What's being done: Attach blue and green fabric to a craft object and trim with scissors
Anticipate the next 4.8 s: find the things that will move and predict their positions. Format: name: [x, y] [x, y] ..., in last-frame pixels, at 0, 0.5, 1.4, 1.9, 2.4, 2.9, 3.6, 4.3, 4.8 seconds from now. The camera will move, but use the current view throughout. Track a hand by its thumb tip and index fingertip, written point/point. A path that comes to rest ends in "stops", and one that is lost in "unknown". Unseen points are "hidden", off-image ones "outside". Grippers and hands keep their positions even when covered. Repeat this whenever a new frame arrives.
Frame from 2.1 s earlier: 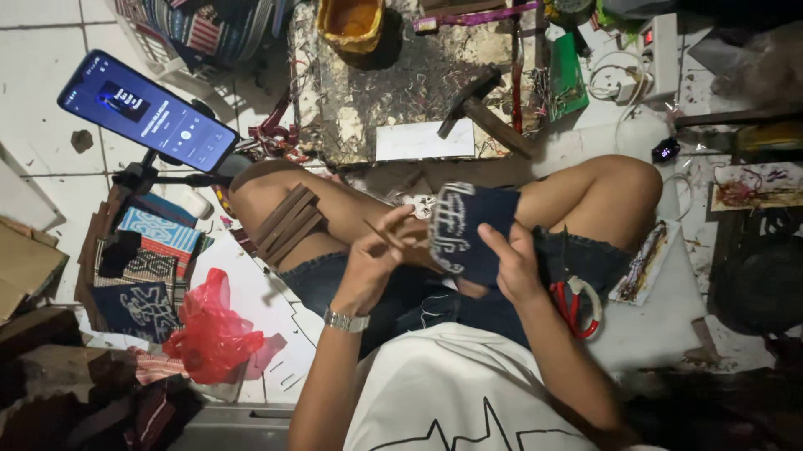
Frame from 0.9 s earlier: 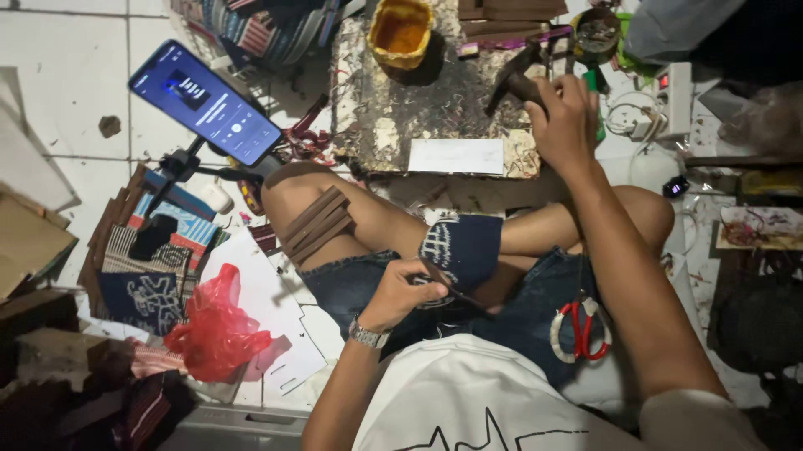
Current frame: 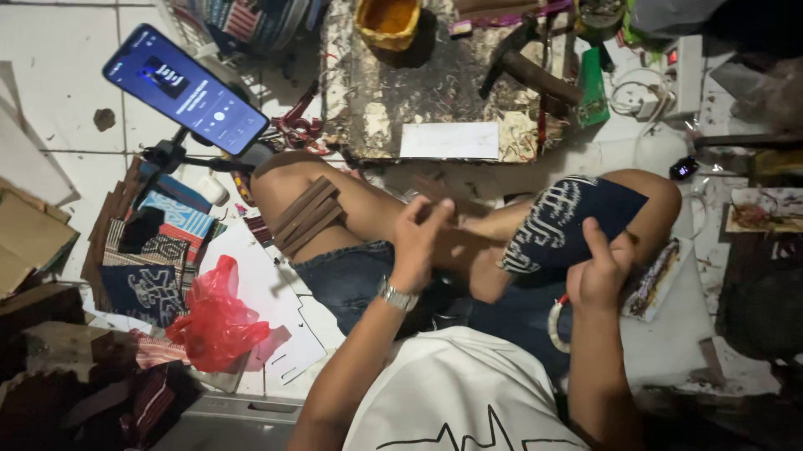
navy fabric piece with white pattern: [571, 225] [540, 250] [494, 242] [458, 221] [455, 194] [453, 173] [454, 164] [454, 157] [454, 156]
brown strip: [442, 197] [457, 133] stops
left hand: [449, 205]/[443, 212] [457, 172]/[451, 164] [448, 226]/[464, 238] [434, 202]/[424, 188] [428, 171]/[424, 165] [425, 156]/[421, 152] stops
right hand: [592, 215]/[600, 203] [555, 243]/[563, 228] [521, 225]/[511, 220] [490, 209]/[488, 206] [490, 185]/[492, 183] [491, 162]/[491, 162] [496, 158]/[496, 159] [493, 151]/[494, 155] [494, 149]/[495, 154]

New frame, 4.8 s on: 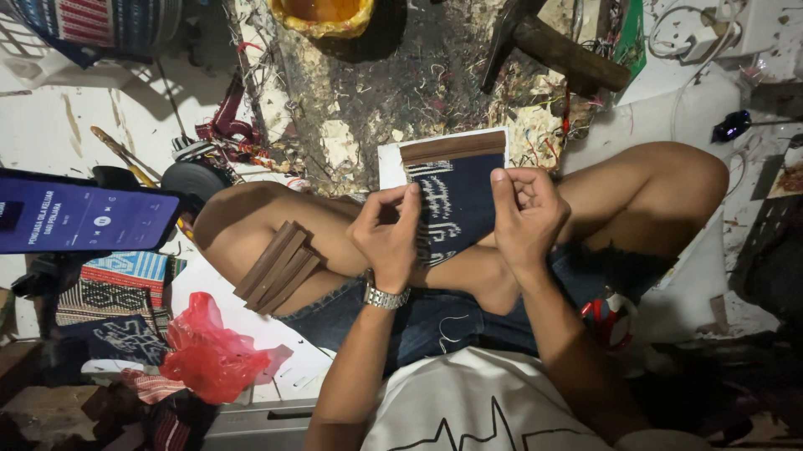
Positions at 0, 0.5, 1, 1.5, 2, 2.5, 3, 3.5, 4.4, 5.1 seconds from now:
hammer with wooden handle: [550, 48] [550, 48] [550, 48] [550, 48] [550, 48] [550, 48] [550, 48] [550, 48] [547, 48] [594, 111]
left hand: [411, 185]/[406, 188] [411, 183]/[406, 187] [412, 183]/[407, 187] [412, 183]/[406, 188] [414, 181]/[407, 188] [412, 182]/[409, 188] [411, 185]/[405, 190] [418, 204]/[404, 200] [439, 223]/[441, 223] [447, 223]/[442, 224]
right hand: [503, 171]/[504, 176] [502, 170]/[504, 176] [500, 170]/[502, 177] [500, 167]/[503, 176] [497, 167]/[508, 159] [496, 178]/[485, 162] [442, 198]/[414, 171] [428, 202]/[407, 176] [553, 121]/[569, 87] [559, 172]/[582, 172]

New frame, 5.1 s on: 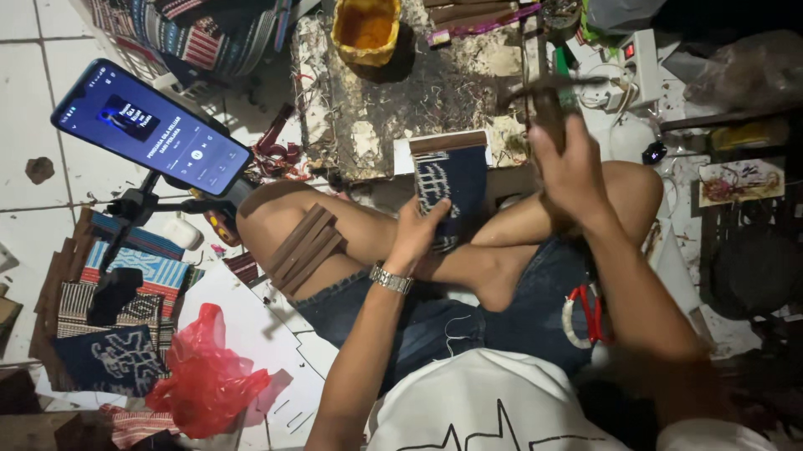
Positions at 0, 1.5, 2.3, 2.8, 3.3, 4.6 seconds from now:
navy fabric piece with white pattern: [450, 193] [450, 202] [445, 210] [442, 212] [453, 200] [507, 259]
hammer with wooden handle: [550, 115] [483, 163] [455, 166] [440, 169] [508, 104] [531, 119]
brown strip: [448, 142] [448, 142] [448, 142] [448, 142] [447, 142] [496, 229]
left hand: [450, 198]/[446, 201] [448, 197]/[445, 208] [445, 200]/[441, 216] [441, 202]/[439, 216] [439, 192]/[443, 204] [495, 252]/[490, 264]
right hand: [530, 133]/[547, 138] [474, 169]/[484, 178] [448, 172]/[457, 158] [441, 185]/[449, 163] [513, 113]/[511, 89] [528, 245]/[531, 233]

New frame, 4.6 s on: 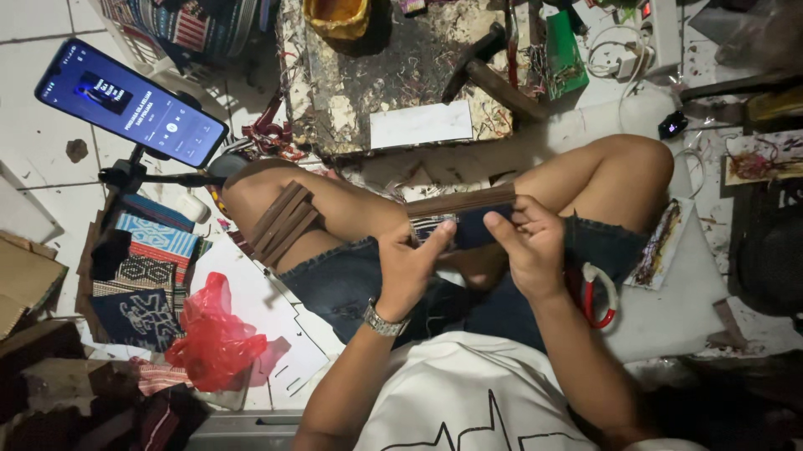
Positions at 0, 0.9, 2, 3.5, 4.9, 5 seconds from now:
navy fabric piece with white pattern: [464, 229] [466, 247] [464, 238] [349, 249] [129, 276] [128, 283]
brown strip: [460, 200] [463, 212] [463, 203] [319, 217] [85, 270] [85, 273]
left hand: [452, 222]/[447, 234] [438, 235]/[434, 254] [420, 222]/[417, 216] [351, 284]/[327, 270] [151, 245]/[110, 252] [156, 243]/[112, 247]
right hand: [485, 215]/[490, 204] [497, 223]/[498, 226] [499, 221]/[500, 224] [429, 221]/[419, 198] [351, 233]/[348, 230] [348, 238]/[346, 232]

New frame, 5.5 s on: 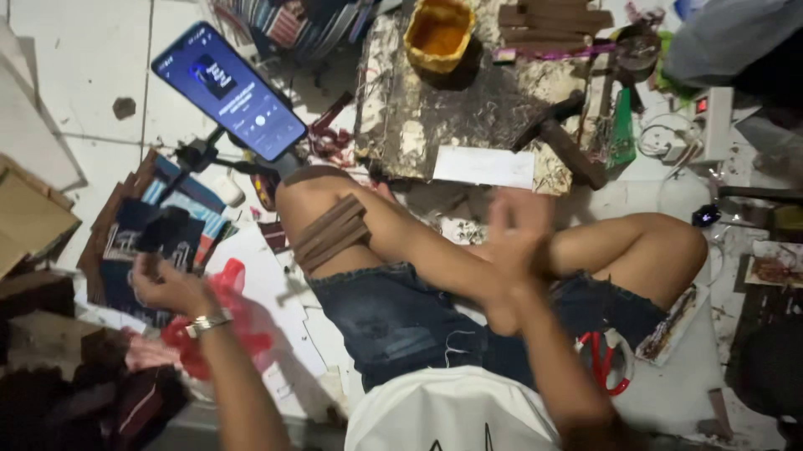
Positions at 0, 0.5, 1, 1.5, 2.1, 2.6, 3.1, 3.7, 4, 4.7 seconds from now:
hammer with wooden handle: [562, 143] [574, 117] [575, 101] stops
green patterned fabric piece: hidden hidden hidden hidden hidden hidden hidden [512, 230] [551, 264] [524, 262]
brown cardboard sheet: [31, 228] [31, 228] [31, 228] [31, 228] [27, 223] [12, 203] outside [18, 235] stops
left hand: [162, 265]/[147, 255] [291, 286]/[300, 276] [288, 281]/[278, 272] [91, 315]/[79, 320] [30, 223]/outside outside outside [505, 302]/[510, 263] [385, 265]/[389, 258] [329, 239]/[322, 236]
right hand: [502, 199]/[497, 197] [569, 123]/[579, 105] [573, 108]/[585, 82] [399, 268]/[392, 268] [406, 236]/[405, 237] [414, 240]/[414, 240] [426, 230]/[425, 221] [502, 260]/[490, 251] [567, 274]/[572, 249] [539, 269]/[543, 243]

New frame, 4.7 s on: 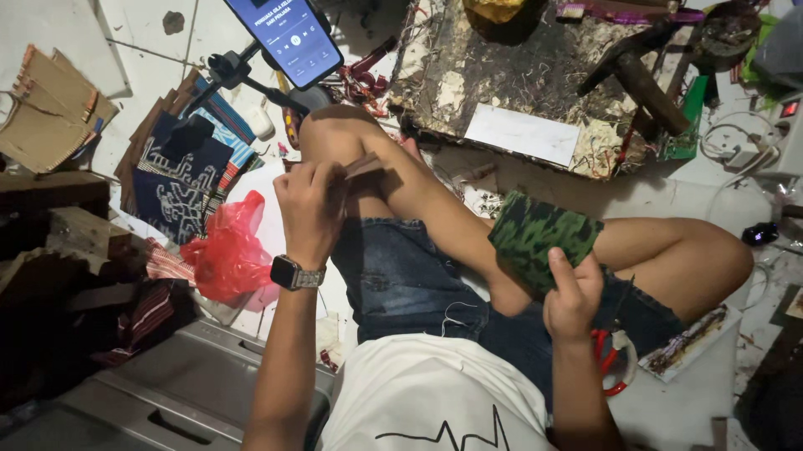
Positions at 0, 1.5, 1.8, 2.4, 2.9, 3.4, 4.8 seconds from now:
brown strip: [351, 172] [514, 140] [519, 142] [529, 134] [541, 127] [534, 129] [533, 122]
green patterned fabric piece: [542, 241] [562, 266] [566, 268] [570, 270] [571, 271] [559, 268] [506, 192]
left hand: [348, 181]/[340, 175] [527, 144]/[493, 141] [515, 155]/[504, 157] [530, 168]/[518, 138] [523, 159]/[543, 133] [540, 166]/[552, 135] [484, 158]/[485, 156]
right hand: [557, 250]/[568, 224] [577, 277]/[584, 256] [579, 277]/[587, 255] [585, 279]/[593, 256] [584, 277]/[590, 253] [575, 278]/[580, 255] [547, 186]/[552, 184]

